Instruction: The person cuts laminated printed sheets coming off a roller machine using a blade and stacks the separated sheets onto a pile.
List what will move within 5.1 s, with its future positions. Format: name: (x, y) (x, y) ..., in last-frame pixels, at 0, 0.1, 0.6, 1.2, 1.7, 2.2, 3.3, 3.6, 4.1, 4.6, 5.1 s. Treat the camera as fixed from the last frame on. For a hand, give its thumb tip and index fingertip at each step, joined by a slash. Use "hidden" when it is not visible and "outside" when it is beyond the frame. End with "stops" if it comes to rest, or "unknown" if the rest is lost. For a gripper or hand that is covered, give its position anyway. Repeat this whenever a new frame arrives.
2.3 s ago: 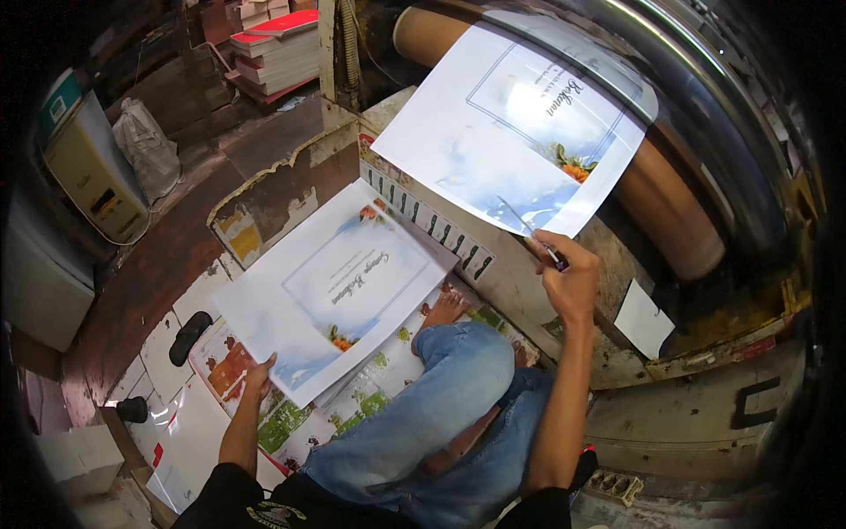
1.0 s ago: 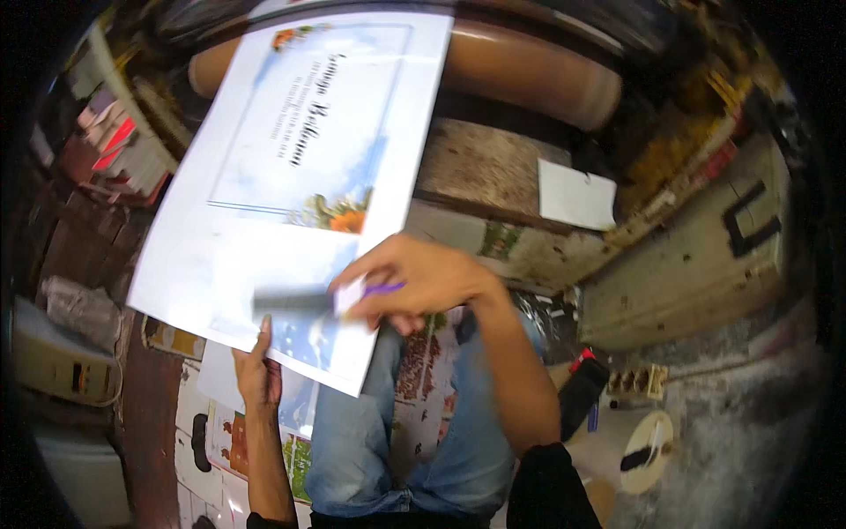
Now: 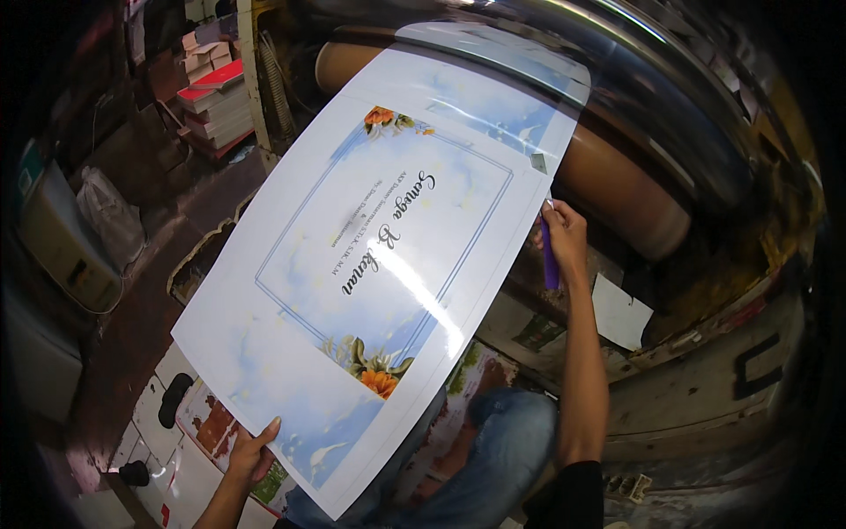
purple-handled utility knife: (547, 227) (561, 221) (542, 168) (398, 394) (369, 437) (348, 458) (490, 396) (465, 398) (491, 307) (485, 289) (482, 248)
laminated blue floral sheet: (357, 284) (383, 280) (399, 223) (250, 461) (266, 452) (199, 465) (199, 465) (199, 465) hidden hidden hidden
laminated blue floral sheet: (469, 99) (484, 133) (500, 78) (363, 282) (341, 328) (321, 367) (221, 430) (204, 447) (201, 419) (250, 349) (293, 304)
laminated blue floral sheet: hidden hidden hidden hidden hidden hidden hidden (299, 274) (375, 173) (417, 169) (414, 165)
left hand: (277, 423)/(266, 399) (290, 417)/(280, 395) (293, 419)/(279, 398) (243, 462)/(237, 451) (271, 447)/(243, 442) (307, 473)/(263, 451) (273, 458)/(275, 443) (264, 477)/(265, 459) (257, 456)/(249, 439) (261, 450)/(251, 431) (259, 456)/(248, 439)
right hand: (544, 202)/(538, 206) (547, 213)/(556, 209) (554, 171)/(540, 155) (373, 397)/(384, 390) (354, 439)/(357, 428) (342, 470)/(343, 460) (509, 373)/(503, 361) (481, 370)/(467, 376) (498, 287)/(494, 282) (483, 267)/(480, 269) (495, 250)/(474, 228)

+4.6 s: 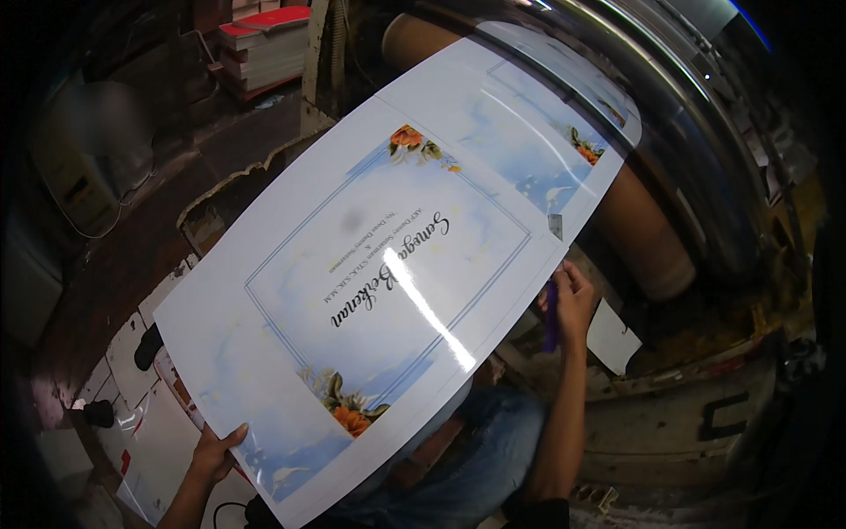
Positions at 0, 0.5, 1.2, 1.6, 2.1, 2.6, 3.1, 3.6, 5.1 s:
purple-handled utility knife: (554, 288) (563, 242) (546, 254) (547, 254) (576, 279) (660, 249) (685, 146) (687, 110) (556, 306)
laminated blue floral sheet: (354, 302) (420, 235) (366, 259) (375, 236) (474, 99) (474, 99) (474, 99) hidden hidden
laminated blue floral sheet: (509, 139) (505, 137) (513, 153) (513, 146) (533, 144) (630, 81) hidden hidden (399, 321)
laminated blue floral sheet: hidden hidden hidden hidden hidden hidden (646, 39) (629, 43) (513, 193)
left hand: (244, 429)/(232, 400) (239, 435)/(226, 409) (248, 359)/(236, 347) (266, 332)/(255, 327) (334, 394)/(277, 333) (494, 209)/(448, 204) (492, 208)/(448, 198) (496, 202)/(449, 200) (300, 381)/(252, 346)
right hand: (559, 264)/(551, 265) (574, 249)/(562, 219) (540, 267)/(537, 256) (544, 268)/(538, 256) (579, 293)/(565, 282) (684, 284)/(654, 256) (688, 127)/(679, 130) (683, 117)/(688, 101) (534, 309)/(529, 306)

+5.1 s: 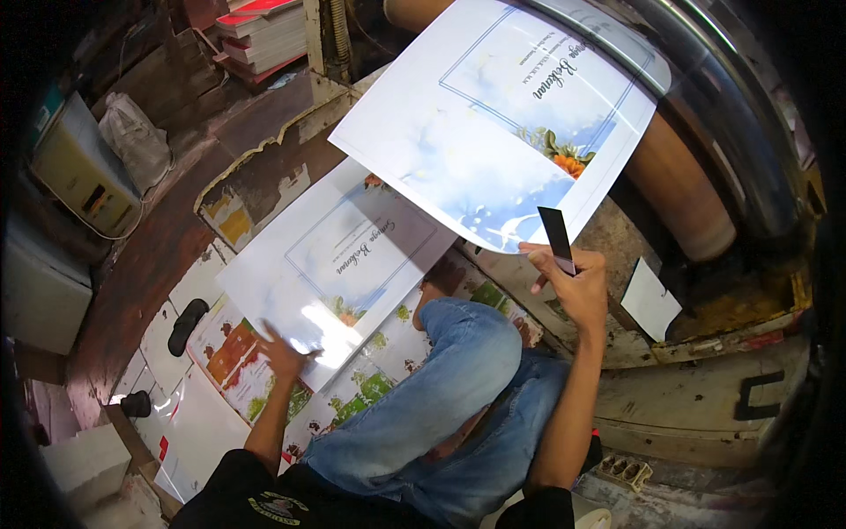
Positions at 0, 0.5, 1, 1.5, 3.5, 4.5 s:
purple-handled utility knife: (559, 249) (509, 267) (477, 301) (635, 186) (572, 243) (487, 363)
laminated blue floral sheet: (337, 268) (320, 223) (320, 223) (320, 223) hidden hidden
laminated blue floral sheet: (496, 126) (487, 128) (477, 138) (456, 155) (304, 289) (279, 276)
laminated blue floral sheet: hidden hidden hidden (578, 32) (492, 113) (473, 149)
left hand: (312, 351)/(261, 321) (336, 378)/(280, 336) (366, 252)/(386, 245) (372, 271)/(360, 261) (247, 378)/(243, 367) (371, 331)/(373, 294)
right hand: (534, 252)/(529, 251) (500, 300)/(495, 288) (492, 326)/(478, 315) (641, 176)/(631, 175) (537, 254)/(538, 274) (477, 368)/(469, 343)

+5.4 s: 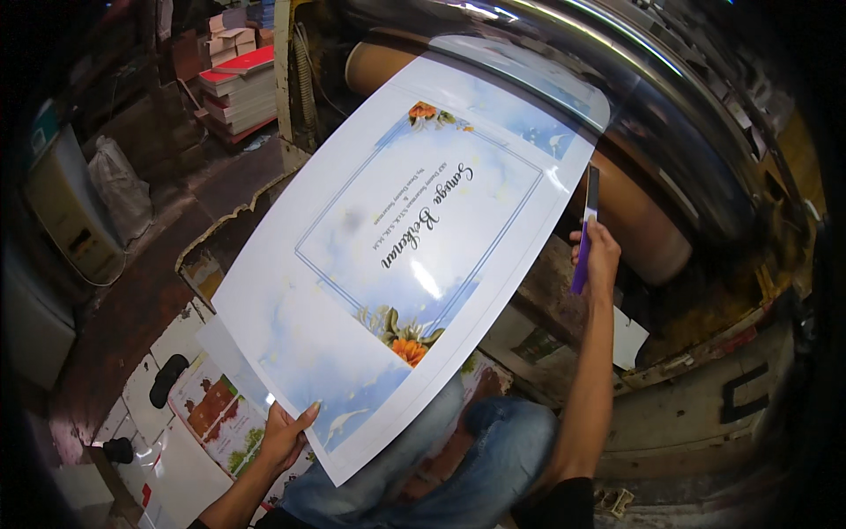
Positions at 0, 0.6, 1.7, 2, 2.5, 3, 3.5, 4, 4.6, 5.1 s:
purple-handled utility knife: (587, 230) (596, 221) (515, 284) (486, 318) (495, 318) (499, 355) (605, 269) (617, 181) (620, 173) (574, 211)
laminated blue floral sheet: (383, 264) (385, 278) (245, 349) (265, 354) (182, 326) (182, 326) (182, 326) (182, 326) hidden hidden
laminated blue floral sheet: (509, 106) (500, 106) (435, 166) (423, 203) (428, 219) (395, 178) (383, 195) (352, 219) (306, 234) (250, 293)
laminated blue floral sheet: hidden hidden hidden hidden hidden hidden (537, 27) (516, 43) (503, 54) (481, 98)
left hand: (314, 408)/(306, 390) (295, 446)/(288, 426) (237, 418)/(231, 407) (263, 408)/(247, 399) (317, 417)/(275, 378) (318, 297)/(309, 279) (296, 354)/(288, 339) (265, 416)/(260, 399) (235, 454)/(236, 434) (186, 446)/(188, 428)
right hand: (592, 218)/(580, 224) (576, 193)/(567, 212) (482, 285)/(488, 297) (457, 326)/(463, 337) (452, 343)/(458, 344) (520, 402)/(498, 381) (606, 254)/(595, 247) (623, 166)/(606, 177) (587, 146)/(588, 162) (540, 214)/(548, 229)

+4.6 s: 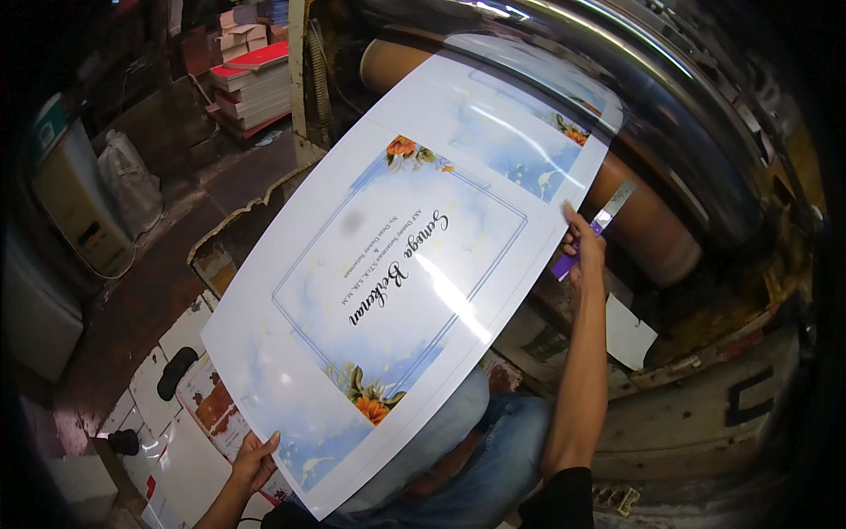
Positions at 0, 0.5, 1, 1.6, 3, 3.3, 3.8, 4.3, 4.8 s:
purple-handled utility knife: (595, 230) (555, 256) (490, 317) (445, 349) (460, 484) (526, 492) (529, 360) (493, 322) (491, 303)
laminated blue floral sheet: (373, 302) (326, 326) (316, 349) (379, 311) (379, 311) (379, 311) hidden hidden hidden
laminated blue floral sheet: (509, 122) (487, 156) (433, 252) (410, 288) (315, 260) (310, 271) (337, 315) (331, 335) (306, 349)
laminated blue floral sheet: hidden hidden hidden hidden hidden hidden (459, 183) (449, 183) (434, 215)
left hand: (276, 437)/(275, 421) (222, 432)/(223, 417) (266, 405)/(262, 399) (319, 431)/(283, 390) (240, 336)/(248, 331) (237, 355)/(242, 346) (253, 405)/(255, 393) (246, 435)/(245, 421) (218, 443)/(214, 428)
right hand: (569, 207)/(569, 219) (527, 257)/(533, 269) (473, 320)/(472, 335) (430, 366)/(431, 372) (459, 496)/(465, 492) (510, 491)/(509, 491) (531, 360)/(526, 356) (486, 313)/(481, 317) (463, 303)/(465, 312)

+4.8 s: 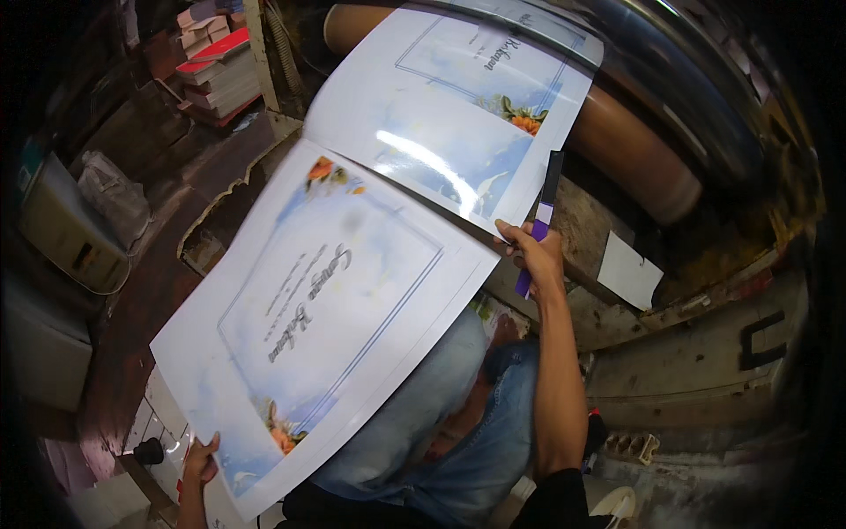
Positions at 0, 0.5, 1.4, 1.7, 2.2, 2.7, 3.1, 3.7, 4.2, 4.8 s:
purple-handled utility knife: (541, 222) (548, 251) (514, 332) (477, 354) (634, 130) (642, 122) (568, 209) (565, 212) (568, 249) (552, 299)
laminated blue floral sheet: (315, 317) (299, 319) (263, 285) (263, 285) (263, 285) hidden hidden hidden hidden hidden
laminated blue floral sheet: (449, 112) (423, 123) (490, 29) outside (480, 76) (460, 118) (310, 302) (291, 298) (309, 287) (171, 303)
laminated blue floral sheet: hidden hidden hidden hidden (541, 24) (530, 28) (458, 93) (440, 97) (449, 108) (454, 130)
left hand: (217, 441)/(212, 423) (243, 400)/(236, 387) (343, 285)/(369, 270) (379, 294)/(359, 287) (363, 326)/(349, 321) (337, 359)/(326, 347) (230, 433)/(229, 418) (256, 387)/(251, 377) (305, 387)/(262, 362) (357, 331)/(367, 300)
right hand: (503, 224)/(507, 238) (504, 268)/(504, 281) (458, 361)/(452, 368) (493, 383)/(485, 383) (638, 122)/(628, 129) (616, 97)/(610, 113) (535, 199)/(543, 214) (533, 201)/(529, 215) (528, 251)/(530, 269) (496, 346)/(489, 343)

